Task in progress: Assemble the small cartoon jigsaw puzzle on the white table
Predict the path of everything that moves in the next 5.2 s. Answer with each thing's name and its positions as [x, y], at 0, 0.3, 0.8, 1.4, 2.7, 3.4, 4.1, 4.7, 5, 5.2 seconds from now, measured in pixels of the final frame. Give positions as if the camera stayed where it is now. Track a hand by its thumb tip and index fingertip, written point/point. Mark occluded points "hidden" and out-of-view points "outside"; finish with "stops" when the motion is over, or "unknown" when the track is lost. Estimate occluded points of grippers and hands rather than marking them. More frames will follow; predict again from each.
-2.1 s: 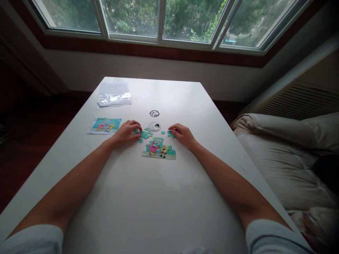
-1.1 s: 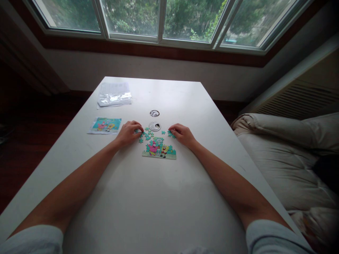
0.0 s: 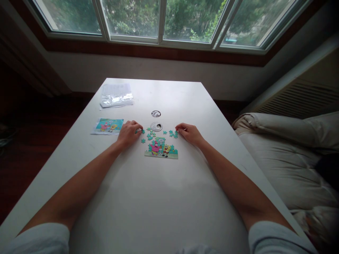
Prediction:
small teal jigsaw piece: hidden hidden [136, 137] [136, 137] [140, 138] [162, 139] [168, 139] stops
left hand: [141, 131]/[143, 130] [136, 128]/[143, 127] [134, 130]/[137, 129] [137, 135]/[136, 134] [141, 140]/[139, 139] [163, 140]/[158, 138] [162, 155]/[170, 152] stops
right hand: [179, 130]/[176, 129] [178, 130]/[175, 129] [179, 131]/[176, 131] [178, 131]/[176, 131] [179, 131]/[176, 131] [165, 139]/[166, 138] [171, 138]/[169, 137] [169, 143]/[169, 142] stops

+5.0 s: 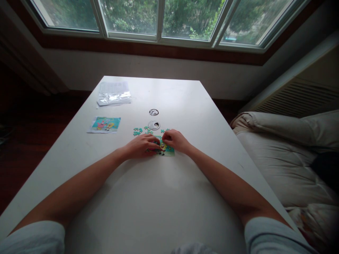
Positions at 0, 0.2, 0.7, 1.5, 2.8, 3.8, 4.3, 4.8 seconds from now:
partly assembled cartoon jigsaw puzzle: [162, 148] [162, 148] [162, 148] [152, 156] [152, 155] [152, 155] [154, 157] [157, 155]
small teal jigsaw piece: [163, 139] [163, 138] [168, 132] [168, 131] [169, 132] hidden hidden hidden
small teal jigsaw piece: hidden hidden hidden hidden [147, 133] [158, 137] [161, 140] [160, 142]
left hand: [155, 152]/[163, 150] [155, 152]/[162, 151] [155, 152]/[161, 150] [152, 139]/[153, 140] [147, 134]/[148, 134] [157, 137]/[155, 138] [153, 150]/[153, 149] [155, 150]/[157, 147]
right hand: [165, 141]/[164, 141] [164, 141]/[163, 141] [169, 133]/[168, 133] [171, 132]/[168, 132] [170, 133]/[167, 133] [159, 137]/[159, 137] [162, 138]/[161, 137] [162, 141]/[160, 141]

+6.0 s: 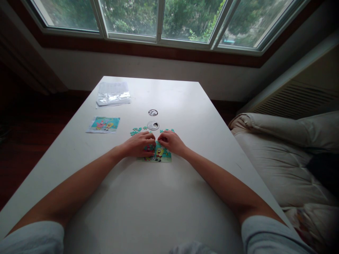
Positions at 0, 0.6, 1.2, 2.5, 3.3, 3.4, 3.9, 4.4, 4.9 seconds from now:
small teal jigsaw piece: hidden hidden hidden [168, 132] [162, 136] stops
left hand: [153, 154]/[155, 147] [153, 153]/[155, 147] [154, 153]/[158, 146] [155, 147]/[160, 140] [145, 133]/[146, 133] [146, 133]/[147, 133] [147, 134]/[148, 134] stops
right hand: [160, 141]/[159, 142] [160, 141]/[161, 142] [160, 140]/[163, 141] [173, 130]/[171, 129] [163, 137]/[162, 135] [163, 137]/[162, 135] [161, 138]/[159, 137] [161, 140]/[158, 138] [162, 141]/[160, 139]

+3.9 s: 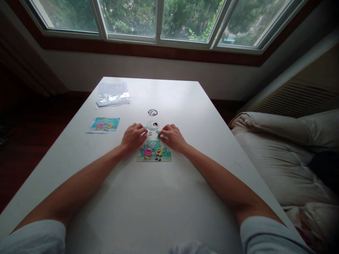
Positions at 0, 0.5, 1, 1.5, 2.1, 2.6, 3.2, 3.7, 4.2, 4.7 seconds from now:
small teal jigsaw piece: [159, 136] [159, 137] [161, 138] [163, 137] [164, 137] [162, 138] [158, 136] [153, 139] [143, 144] [144, 146]
left hand: [146, 133]/[147, 134] [147, 135]/[148, 134] [147, 135]/[149, 135] [147, 135]/[149, 135] [147, 135]/[149, 135] [148, 136]/[150, 136] [154, 137]/[154, 139] [151, 138]/[150, 140] [144, 144]/[141, 145] [143, 145]/[142, 147]
right hand: [160, 137]/[159, 136] [160, 139]/[158, 138] [162, 140]/[160, 139] [164, 139]/[162, 138] [164, 139]/[163, 137] [163, 138]/[164, 138] [158, 135]/[160, 133] [157, 139]/[158, 138] [156, 148]/[156, 142] [159, 144]/[159, 138]

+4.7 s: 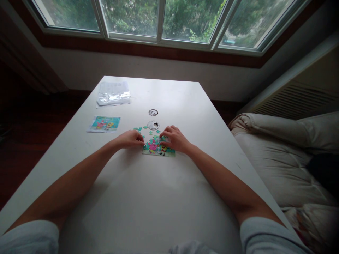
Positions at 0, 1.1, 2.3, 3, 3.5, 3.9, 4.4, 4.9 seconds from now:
left hand: [144, 145]/[142, 146] [145, 146]/[144, 147] [148, 143]/[142, 144] [138, 128]/[139, 125] [140, 131]/[142, 130] [142, 131]/[144, 128] [143, 133]/[146, 129] [143, 133]/[145, 131]

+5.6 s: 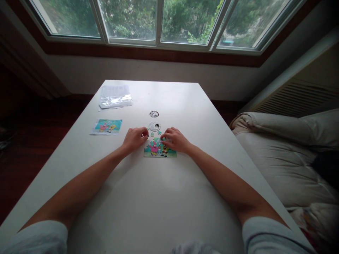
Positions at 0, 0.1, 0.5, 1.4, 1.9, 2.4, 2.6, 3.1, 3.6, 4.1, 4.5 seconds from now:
small teal jigsaw piece: [145, 137] [146, 138] [146, 142] [146, 144] [147, 144] [148, 144] hidden hidden hidden hidden hidden
small teal jigsaw piece: [159, 133] [159, 133] [159, 133] [159, 133] [159, 133] [159, 133] [159, 133] [159, 133] [158, 133] [165, 133] [166, 134]
left hand: [146, 137]/[148, 136] [146, 137]/[146, 136] [146, 143]/[145, 143] [144, 145]/[143, 144] [146, 147]/[145, 146] [146, 146]/[146, 148] [147, 147]/[146, 149] [154, 160]/[163, 152] [152, 160]/[159, 153] stops
right hand: [162, 143]/[161, 140] [162, 143]/[161, 140] [162, 143]/[161, 140] [161, 143]/[160, 140] [161, 143]/[160, 140] [163, 139]/[162, 138] [168, 133]/[165, 134] [169, 134]/[167, 134] [165, 136]/[157, 133] [167, 134]/[163, 133] [168, 135]/[167, 134]

